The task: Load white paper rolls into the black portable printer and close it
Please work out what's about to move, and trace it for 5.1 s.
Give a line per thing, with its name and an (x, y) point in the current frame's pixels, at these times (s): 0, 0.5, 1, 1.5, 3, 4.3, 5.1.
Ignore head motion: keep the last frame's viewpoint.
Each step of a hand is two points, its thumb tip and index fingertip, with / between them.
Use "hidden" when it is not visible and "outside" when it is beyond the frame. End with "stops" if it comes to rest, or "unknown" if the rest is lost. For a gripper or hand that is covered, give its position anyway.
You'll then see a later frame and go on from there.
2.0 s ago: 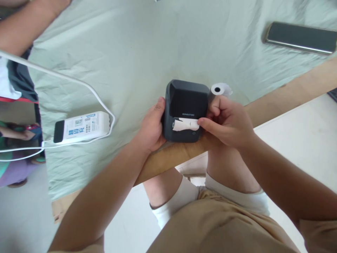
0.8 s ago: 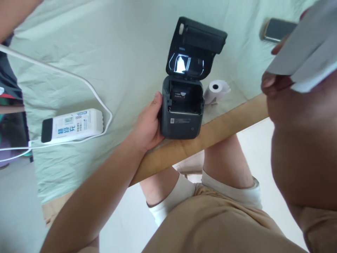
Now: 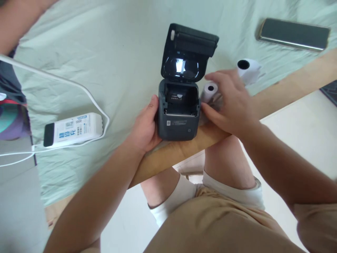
thick white paper roll with narrow core: (209, 93) (226, 81) (184, 101) (195, 86) hidden hidden hidden
left hand: (157, 91)/(174, 95) (166, 93)/(176, 99) (168, 93)/(175, 100) (167, 94)/(177, 102) (187, 121)/(172, 94) (178, 108)/(177, 98) (178, 105)/(178, 98)
right hand: (207, 104)/(204, 81) (212, 97)/(227, 76) (187, 102)/(188, 108) (192, 93)/(195, 88) (173, 111)/(173, 68) (187, 113)/(186, 84) (187, 112)/(187, 84)

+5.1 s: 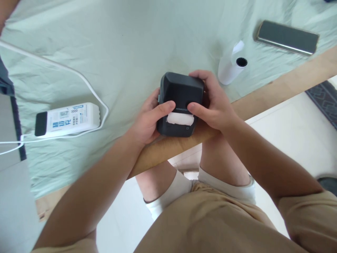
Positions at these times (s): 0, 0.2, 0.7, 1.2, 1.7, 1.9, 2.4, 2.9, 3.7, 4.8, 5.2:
black portable printer: (181, 104) (181, 105) (181, 103) (180, 100) (178, 98) (177, 100) (178, 99) (176, 96) (177, 100) (174, 98) (174, 100)
thick white paper roll with narrow core: hidden hidden hidden hidden hidden hidden hidden (179, 106) (181, 102) (218, 64) (204, 76)
left hand: (177, 97)/(176, 92) (178, 98)/(176, 92) (176, 96)/(177, 95) (169, 94)/(176, 95) (172, 90)/(177, 97) (158, 88)/(174, 86) (145, 91)/(168, 94) (156, 92)/(168, 90) (173, 95)/(170, 93) (166, 87)/(170, 90) (166, 88)/(171, 89)
right hand: (185, 106)/(186, 78) (186, 106)/(185, 80) (180, 106)/(185, 80) (177, 107)/(180, 79) (178, 104)/(178, 79) (178, 104)/(176, 78) (184, 106)/(178, 81) (189, 90)/(190, 86) (187, 89)/(183, 95) (194, 71)/(205, 70) (191, 88)/(194, 76)

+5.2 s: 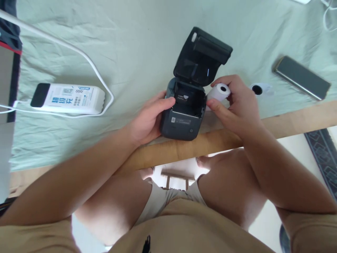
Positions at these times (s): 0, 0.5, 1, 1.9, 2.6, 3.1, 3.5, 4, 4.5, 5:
thin white paper roll with wide black core: (258, 91) (258, 91) (258, 88) (187, 99) (188, 109) hidden hidden hidden hidden hidden
left hand: (180, 96)/(184, 97) (180, 95)/(182, 99) (181, 96)/(185, 99) (180, 95)/(182, 98) (189, 123)/(181, 88) (189, 110)/(179, 91) (189, 112)/(180, 97) (188, 115)/(183, 102) (188, 115)/(181, 100) (176, 93)/(178, 103)
right hand: (203, 102)/(209, 91) (239, 96)/(243, 73) (239, 96)/(256, 73) (196, 98)/(190, 105) (216, 91)/(216, 67) (232, 101)/(235, 89) (285, 80)/(306, 49) (285, 74)/(299, 78) (306, 48)/(303, 43) (199, 117)/(195, 107)

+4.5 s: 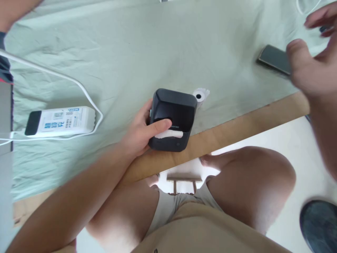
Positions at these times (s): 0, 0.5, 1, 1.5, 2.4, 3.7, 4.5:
thin white paper roll with wide black core: hidden hidden (178, 121) (176, 112) (238, 70) (230, 77) (230, 77)
thick white paper roll with narrow core: (199, 96) (199, 96) (199, 96) (199, 96) (199, 96) (173, 98) (173, 117)
left hand: (175, 121)/(168, 107) (162, 101)/(166, 111) (165, 104)/(170, 106) (166, 104)/(168, 102) (164, 100)/(166, 105) (159, 99)/(168, 104) (176, 125)/(163, 98)
right hand: (278, 39)/(276, 34) (187, 121)/(182, 112) (190, 113)/(191, 106) (181, 101)/(181, 103) (213, 82)/(222, 75) (183, 100)/(177, 99) (195, 89)/(198, 53)

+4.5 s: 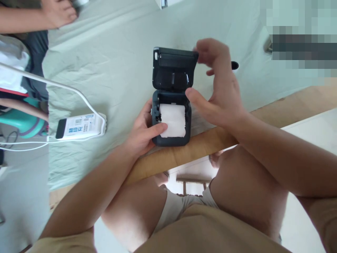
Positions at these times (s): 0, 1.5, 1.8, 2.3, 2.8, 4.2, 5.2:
thin white paper roll with wide black core: (234, 66) (234, 66) (234, 66) (234, 66) (234, 66) (234, 66) (196, 90)
thick white paper roll with narrow core: (173, 118) hidden hidden (173, 113) (177, 116) (209, 90) (209, 90)
left hand: (174, 126)/(163, 101) (152, 96)/(162, 107) (156, 98)/(158, 110) (155, 97)/(163, 103) (155, 97)/(171, 102) (154, 98)/(163, 105) (163, 103)/(166, 107)
right hand: (190, 89)/(189, 53) (177, 114)/(174, 93) (174, 120)/(173, 97) (187, 78)/(188, 81) (183, 110)/(173, 104) (230, 76)/(228, 55) (197, 101)/(197, 86)

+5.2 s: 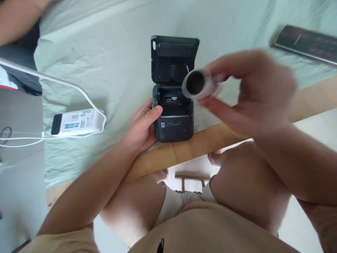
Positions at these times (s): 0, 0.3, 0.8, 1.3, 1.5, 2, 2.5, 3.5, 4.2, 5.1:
thin white paper roll with wide black core: (201, 84) (173, 96) (171, 109) (173, 108) (171, 110) (173, 114) hidden hidden hidden (176, 107)
left hand: (164, 99)/(167, 103) (166, 99)/(168, 103) (169, 106)/(168, 104) (176, 120)/(165, 96) (164, 106)/(165, 95) (177, 120)/(164, 96) (176, 120)/(162, 94) (162, 98)/(169, 103) (158, 96)/(160, 107) (159, 94)/(172, 102)
right hand: (201, 96)/(202, 80) (180, 95)/(174, 99) (175, 120)/(173, 123) (181, 113)/(176, 111) (182, 110)/(179, 114) (192, 97)/(184, 72) (181, 108)/(178, 110) (183, 112)/(207, 112) (185, 122)/(193, 107) (177, 111)/(172, 101)

